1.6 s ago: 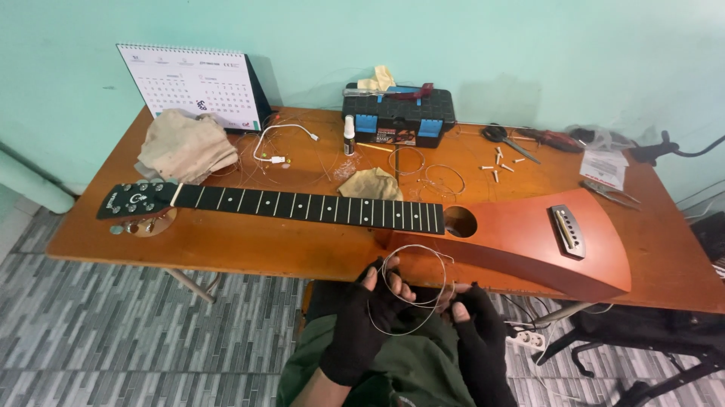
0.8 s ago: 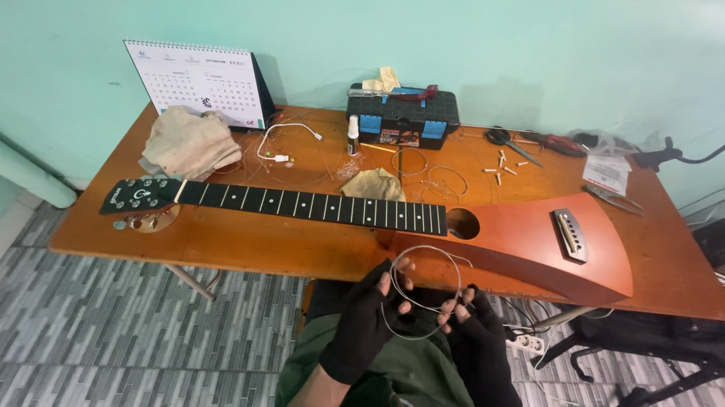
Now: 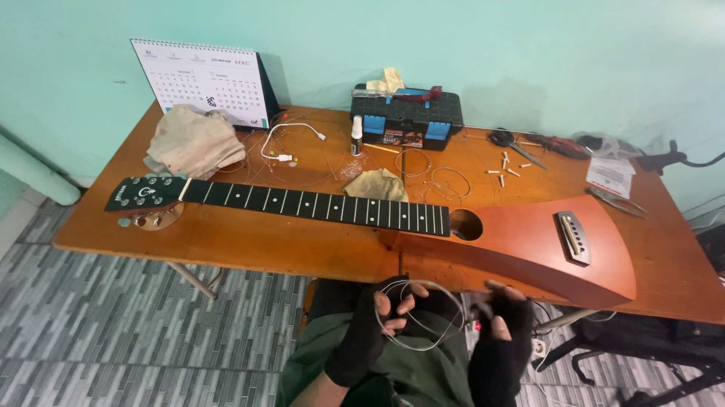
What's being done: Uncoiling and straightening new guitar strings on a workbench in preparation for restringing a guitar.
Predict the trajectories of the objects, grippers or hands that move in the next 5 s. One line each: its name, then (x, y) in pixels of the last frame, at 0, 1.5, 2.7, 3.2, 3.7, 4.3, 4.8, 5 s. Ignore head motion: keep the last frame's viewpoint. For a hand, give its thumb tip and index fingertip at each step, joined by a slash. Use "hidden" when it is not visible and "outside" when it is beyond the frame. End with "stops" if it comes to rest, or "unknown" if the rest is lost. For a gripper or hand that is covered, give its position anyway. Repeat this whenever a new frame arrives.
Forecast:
metal guitar string: (420, 314) (428, 325) (420, 326) (426, 308) (423, 325) (434, 343) (423, 306) (421, 307)
left hand: (392, 312)/(423, 297) (412, 299)/(430, 296) (425, 307)/(429, 305) (418, 316)/(428, 276) (430, 325)/(439, 295) (443, 343)/(449, 338) (405, 293)/(413, 286) (413, 296)/(420, 290)
right hand: (482, 308)/(470, 281) (476, 305)/(454, 311) (461, 299)/(445, 306) (464, 293)/(458, 287) (460, 300)/(460, 306) (465, 309)/(456, 287) (466, 300)/(476, 271) (446, 305)/(452, 277)

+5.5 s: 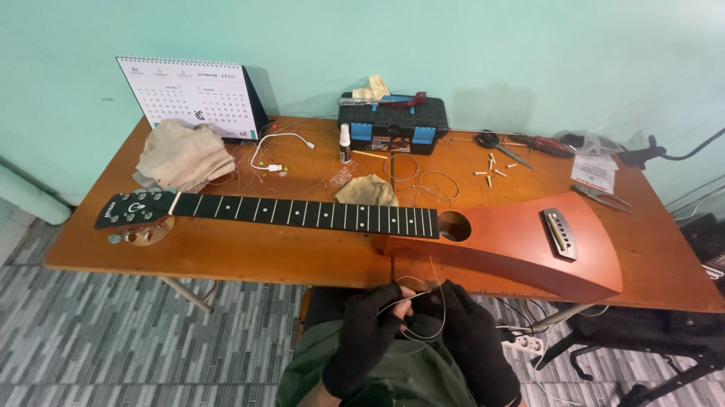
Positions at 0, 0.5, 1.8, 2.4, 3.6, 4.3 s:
metal guitar string: (413, 305) (419, 315) (417, 320) (406, 302) (429, 314) (420, 346)
left hand: (410, 300)/(416, 298) (410, 304)/(421, 301) (410, 309)/(422, 300) (406, 304)/(417, 295) (412, 317)/(413, 322) (425, 321)/(430, 302)
right hand: (435, 312)/(433, 284) (432, 320)/(423, 310) (435, 325)/(432, 285) (440, 302)/(428, 300) (449, 298)/(456, 278) (431, 313)/(432, 323)

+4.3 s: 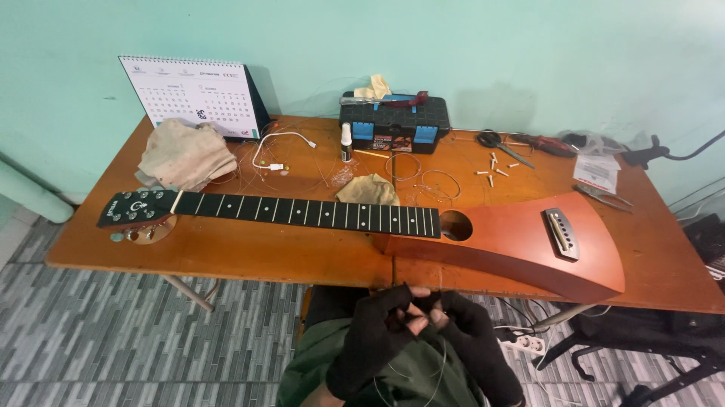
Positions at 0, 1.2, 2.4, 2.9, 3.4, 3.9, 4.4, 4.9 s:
metal guitar string: (421, 345) (405, 325) (413, 319) (415, 321) (413, 325) (410, 314) (407, 325) (414, 317)
left hand: (426, 319)/(431, 300) (410, 315)/(420, 289) (415, 318)/(421, 285) (411, 320)/(424, 286) (416, 318)/(425, 287) (416, 319)/(426, 295) (410, 312)/(420, 288) (411, 311)/(416, 280)
right hand: (432, 312)/(433, 322) (422, 313)/(416, 311) (426, 306)/(422, 311) (420, 307)/(418, 315) (423, 309)/(422, 317) (420, 309)/(421, 316) (431, 301)/(432, 309) (442, 299)/(433, 298)

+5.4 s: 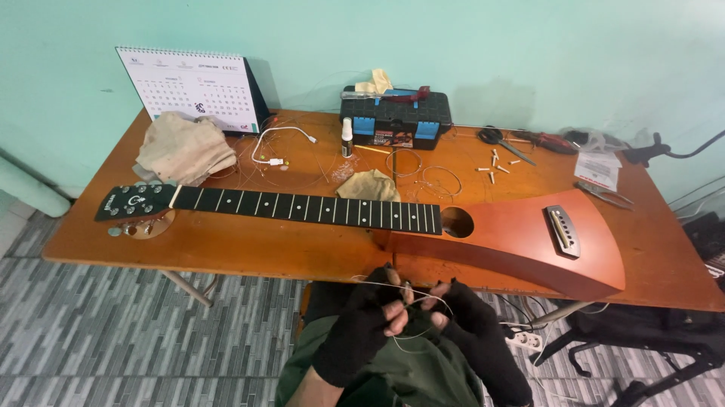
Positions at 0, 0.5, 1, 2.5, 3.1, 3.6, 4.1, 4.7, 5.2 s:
metal guitar string: (415, 313) (421, 317) (409, 309) (422, 305) (421, 331) (418, 320) (435, 332) (425, 333) (399, 351)
left hand: (403, 306)/(403, 289) (383, 301)/(378, 297) (364, 278)/(365, 274) (409, 301)/(407, 261) (418, 307)/(417, 303) (392, 298)/(404, 283) (383, 297)/(399, 263) (365, 286)/(366, 255) (318, 272)/(319, 250)
right hand: (434, 315)/(431, 299) (455, 303)/(450, 310) (456, 305)/(447, 310) (437, 310)/(426, 294) (428, 316)/(425, 316) (448, 306)/(435, 308) (499, 311)/(433, 288) (530, 364)/(452, 344) (569, 344)/(552, 342)

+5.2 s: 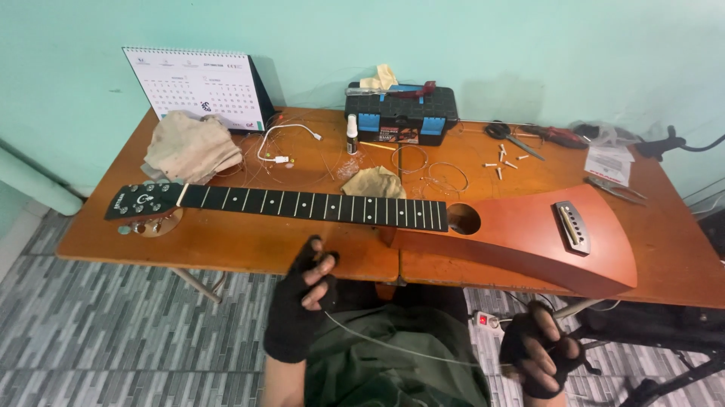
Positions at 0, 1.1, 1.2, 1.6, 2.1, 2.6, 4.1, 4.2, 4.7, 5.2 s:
metal guitar string: (402, 349) (354, 364) (352, 347) (414, 312) (416, 327) (400, 314) (403, 328) (405, 329) (406, 330) (406, 323)
left hand: (321, 271)/(322, 249) (232, 281)/(248, 290) (275, 276)/(293, 280) (401, 307)/(417, 311) (416, 325)/(424, 324) (428, 314)/(424, 324) (417, 334)/(426, 311) (432, 337)/(441, 332) (437, 336)/(435, 344) (443, 330)/(446, 322)
right hand: (575, 343)/(558, 341) (468, 318)/(457, 323) (449, 343)/(440, 322) (484, 314)/(463, 290) (496, 316)/(475, 320) (471, 309)/(465, 289) (444, 330)/(445, 334) (443, 332)/(442, 331) (449, 334)/(447, 336) (459, 318)/(464, 323)

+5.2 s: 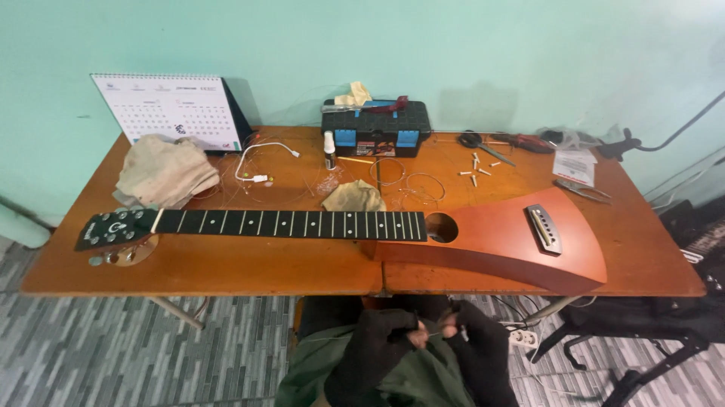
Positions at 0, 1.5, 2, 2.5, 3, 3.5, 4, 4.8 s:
metal guitar string: (391, 333) (385, 329) (371, 323) (367, 321) (365, 321) stops
bunch of white bridge pins: (477, 170) (477, 170) (477, 170) (477, 170) (471, 169) (473, 166) (466, 166) (456, 169)
left hand: (427, 338)/(429, 329) (424, 328)/(408, 336) (412, 322)/(405, 326) (405, 317)/(401, 320) (406, 318)/(402, 317) (406, 315)/(401, 315) (406, 317)/(403, 314) (397, 308)/(395, 309)
right hand: (441, 325)/(447, 329) (430, 323)/(424, 326) (480, 287)/(477, 273) (473, 165)/(485, 175) (475, 169)/(485, 178) (485, 159)/(484, 163) (475, 165)/(469, 164) (468, 170)/(457, 167)

